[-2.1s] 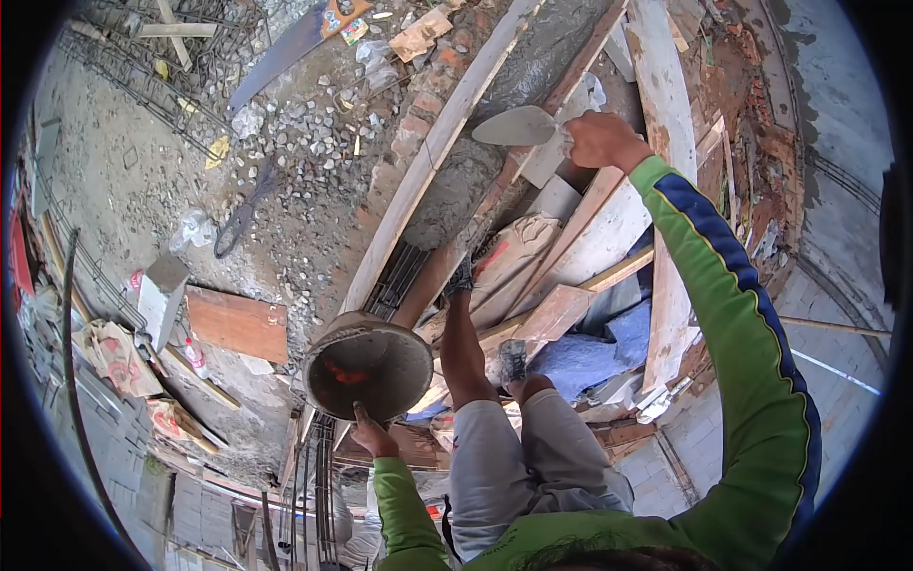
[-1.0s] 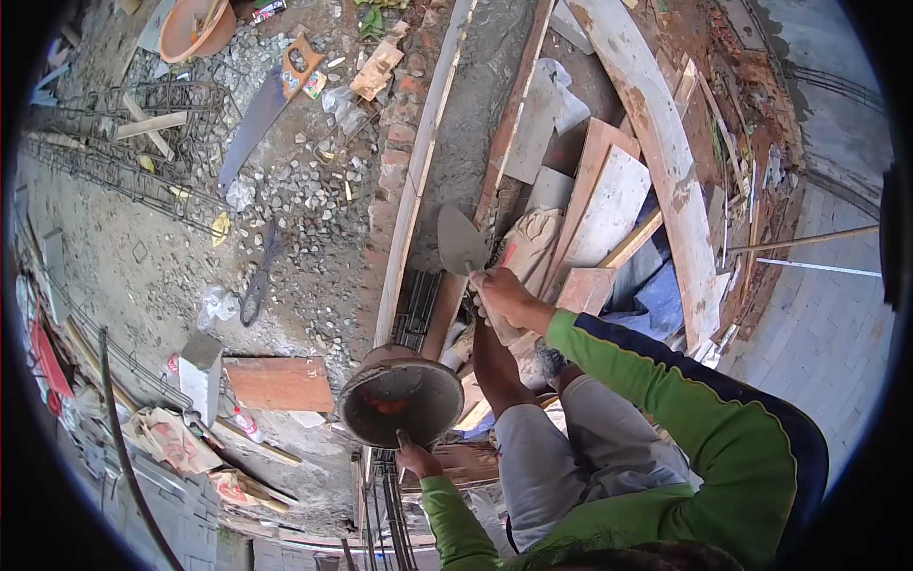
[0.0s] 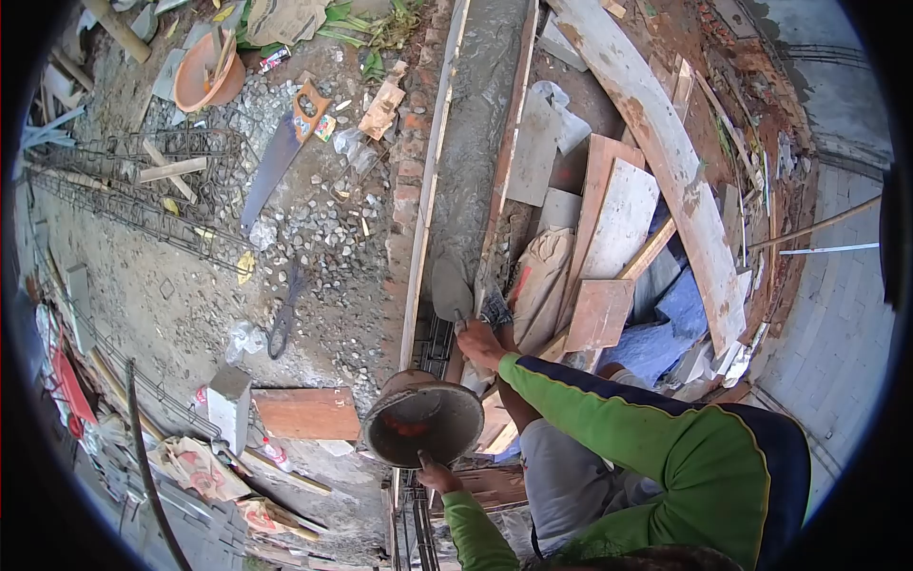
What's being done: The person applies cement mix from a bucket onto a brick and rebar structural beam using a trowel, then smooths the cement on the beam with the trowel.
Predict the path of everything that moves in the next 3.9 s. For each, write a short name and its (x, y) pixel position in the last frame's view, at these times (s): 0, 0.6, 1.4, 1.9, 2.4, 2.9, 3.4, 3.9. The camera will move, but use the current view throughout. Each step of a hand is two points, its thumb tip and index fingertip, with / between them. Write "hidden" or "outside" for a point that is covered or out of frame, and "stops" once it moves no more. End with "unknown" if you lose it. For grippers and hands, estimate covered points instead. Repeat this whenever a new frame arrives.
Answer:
cement-stained bucket: (422, 420) (419, 423) (415, 420) (410, 402) (382, 395) (330, 350) (472, 307) (429, 218)
metal trowel: (454, 295) (496, 47) (482, 160) (546, 228) (757, 174) (772, 101) outside outside
left hand: (418, 449)/(430, 456) (415, 452)/(420, 460) (412, 454)/(408, 453) (406, 445)/(402, 441) (423, 453)/(382, 433) (386, 409)/(346, 404) (496, 254)/(482, 291) (491, 227)/(482, 256)
right hand: (455, 332)/(454, 333) (483, 68)/(486, 70) (462, 211)/(464, 215) (544, 270)/(552, 241) (760, 237)/(763, 222) (774, 145)/(772, 146) outside outside

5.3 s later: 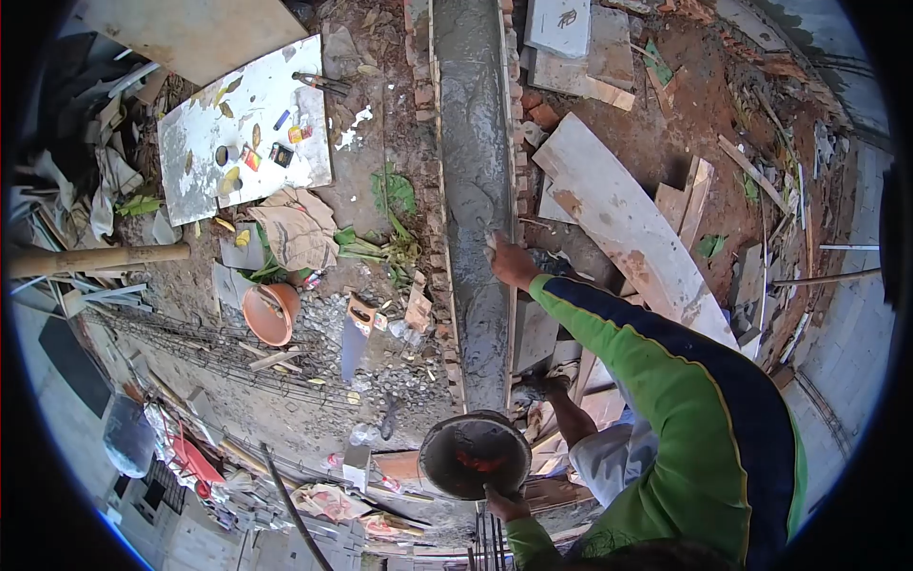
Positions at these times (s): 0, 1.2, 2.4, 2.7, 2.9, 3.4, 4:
cement-stained bucket: (475, 455) (497, 486) (578, 518) (612, 503) (634, 498) (637, 514) (632, 527)
metal trowel: (491, 237) (548, 232) (533, 429) (494, 486) (445, 505) (458, 553) (474, 569)
left hand: (508, 486)/(487, 484) (513, 507)/(518, 496) (597, 524)/(597, 518) (631, 502)/(627, 498) (642, 500)/(639, 494) (646, 515)/(641, 511) (639, 528)/(634, 525)
right hand: (489, 252)/(497, 233) (541, 215)/(540, 217) (525, 425)/(528, 425) (491, 487)/(495, 484) (457, 509)/(462, 505) (458, 556)/(461, 552) outside/(472, 568)

